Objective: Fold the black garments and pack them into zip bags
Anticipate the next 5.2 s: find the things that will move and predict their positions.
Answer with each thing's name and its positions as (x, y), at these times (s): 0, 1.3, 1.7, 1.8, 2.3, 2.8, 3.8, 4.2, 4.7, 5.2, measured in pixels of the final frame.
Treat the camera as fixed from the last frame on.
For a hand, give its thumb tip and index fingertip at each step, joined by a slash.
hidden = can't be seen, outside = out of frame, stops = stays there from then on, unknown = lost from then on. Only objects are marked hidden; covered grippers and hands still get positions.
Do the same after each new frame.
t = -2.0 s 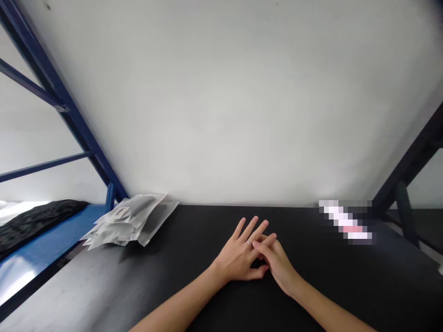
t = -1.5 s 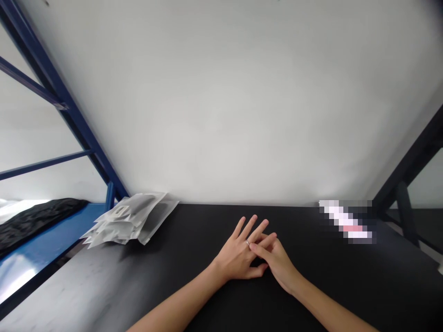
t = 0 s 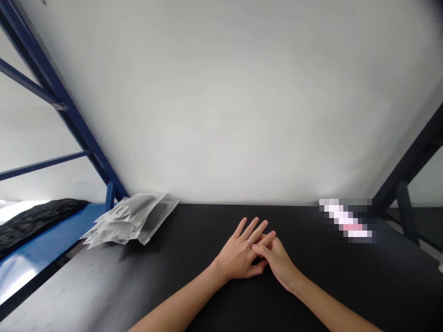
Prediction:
frosted zip bag: (159, 219) (159, 211) (172, 210) (183, 215) (247, 226) (270, 225) (244, 213) (251, 216) (257, 221) (256, 223)
left hand: (266, 262)/(275, 233) (175, 216)/(168, 210) (193, 214)/(189, 207) (207, 217)/(204, 211) (235, 229)/(235, 221) (246, 240)/(252, 231) (221, 219)/(230, 210) (232, 227)/(242, 218) (238, 235)/(249, 224) (242, 241)/(255, 232)
right hand: (249, 246)/(248, 243) (253, 242)/(260, 253) (253, 242)/(256, 255) (253, 242)/(253, 252) (261, 230)/(256, 237) (253, 242)/(248, 237) (275, 214)/(268, 215) (268, 224)/(258, 223) (264, 228)/(254, 226) (258, 233)/(248, 228)

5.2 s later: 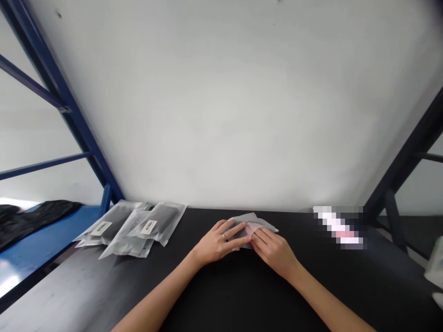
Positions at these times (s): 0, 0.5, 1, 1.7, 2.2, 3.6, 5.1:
frosted zip bag: (251, 228) (244, 237) (249, 236) (227, 229) (220, 234) (198, 224) (193, 226)
black garment with white logo: hidden hidden (252, 252) (247, 243) (246, 247) (246, 252) (245, 272)
left hand: (237, 246)/(250, 237) (251, 267)/(266, 260) (231, 239)/(249, 226) (231, 249)/(231, 232) (229, 242)/(229, 221) (215, 232)/(215, 223) (240, 267)/(232, 243)
right hand: (253, 239)/(243, 233) (241, 256)/(240, 240) (257, 241)/(243, 238) (268, 244)/(247, 234) (265, 246)/(245, 237) (262, 259)/(241, 247) (259, 274)/(259, 246)

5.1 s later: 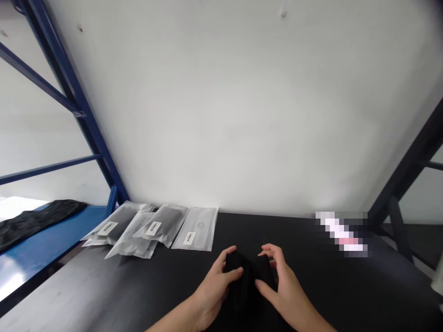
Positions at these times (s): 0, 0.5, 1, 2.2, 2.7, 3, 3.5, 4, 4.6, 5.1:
black garment with white logo: (248, 277) (245, 283) (261, 285) (266, 292) (265, 293) (265, 293) (261, 294) stops
left hand: (243, 271)/(234, 247) (237, 288)/(227, 249) (220, 280)/(218, 245) (225, 324)/(236, 307) outside/(263, 291) (241, 280)/(240, 259) (224, 253)/(227, 250) (218, 257)/(226, 244) (219, 264)/(230, 238) (221, 264)/(228, 231)
right hand: (262, 278)/(262, 250) (252, 296)/(251, 265) (311, 279)/(308, 266) (314, 308)/(310, 315) outside/(278, 286) (294, 284)/(285, 261) (293, 275)/(297, 282) (296, 270)/(305, 276) (294, 281)/(299, 296) (297, 262)/(296, 273)

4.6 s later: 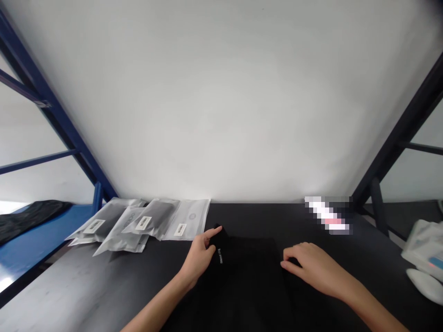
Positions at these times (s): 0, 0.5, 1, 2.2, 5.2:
black garment with white logo: (251, 279) (251, 277) (258, 274) (261, 272) hidden
left hand: (212, 252)/(222, 227) (213, 251)/(220, 220) (250, 315)/(259, 284) (278, 294)/(275, 252) unknown
right hand: (282, 261)/(287, 274) (285, 244)/(284, 254) (283, 244)/(285, 251) (283, 237)/(285, 240) unknown

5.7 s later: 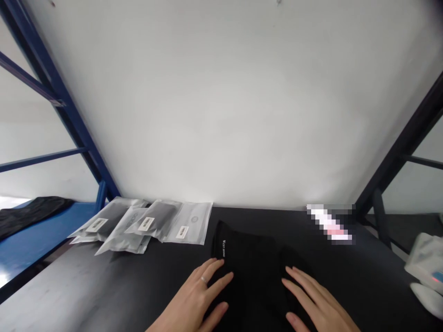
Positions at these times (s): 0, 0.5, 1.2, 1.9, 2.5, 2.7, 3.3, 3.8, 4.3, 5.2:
black garment with white logo: (255, 279) (268, 255) stops
frosted zip bag: (155, 219) (155, 219) (143, 210) (233, 292) (224, 282) (220, 279) (227, 287) (230, 277) (175, 195) (183, 220)
black garment: hidden hidden hidden hidden hidden hidden hidden (250, 236) (272, 237) (236, 269)
left hand: (219, 299)/(233, 275) (190, 267)/(207, 249) (129, 204)/(134, 203) (247, 260)/(225, 265) (225, 225)/(211, 242) (218, 222)/(204, 240) (236, 233)/(217, 249) (221, 261)/(216, 257) (163, 200)/(165, 202) (229, 263)/(234, 280)
right hand: (291, 309)/(283, 281) (292, 322)/(284, 279) (290, 294)/(280, 265) (237, 244)/(238, 253) (248, 282)/(257, 291) (261, 310)/(268, 322) (222, 307)/(237, 296) (246, 252)/(248, 247) (270, 236)/(268, 232) (262, 280)/(240, 275)

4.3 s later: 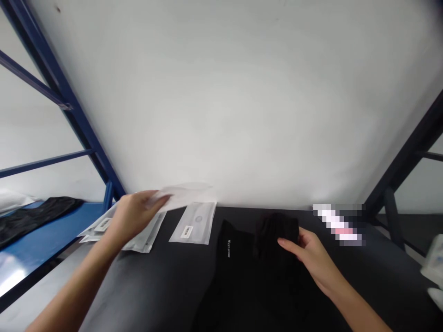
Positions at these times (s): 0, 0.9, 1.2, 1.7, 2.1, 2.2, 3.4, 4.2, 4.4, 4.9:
frosted zip bag: (179, 195) (187, 220) stops
black garment: (277, 238) (241, 269) (238, 284) (241, 288) (237, 293) (235, 292) (269, 254) (259, 267) (263, 282) (262, 291)
left hand: (167, 200)/(169, 202) (234, 264)/(239, 280) (232, 274)/(231, 275) (224, 263)/(220, 268) (224, 276)/(218, 271) (226, 279)/(223, 269) (226, 222)/(228, 221) (225, 225)/(217, 227) (202, 267)/(198, 267) (221, 321)/(233, 284)
right hand: (275, 237)/(273, 232) (267, 281)/(245, 276) (251, 286)/(238, 268) (260, 276)/(257, 253) (255, 277)/(258, 276) (247, 287)/(252, 280) (314, 250)/(306, 240) (302, 243)/(305, 245) (329, 297)/(335, 304) (312, 316)/(298, 288)

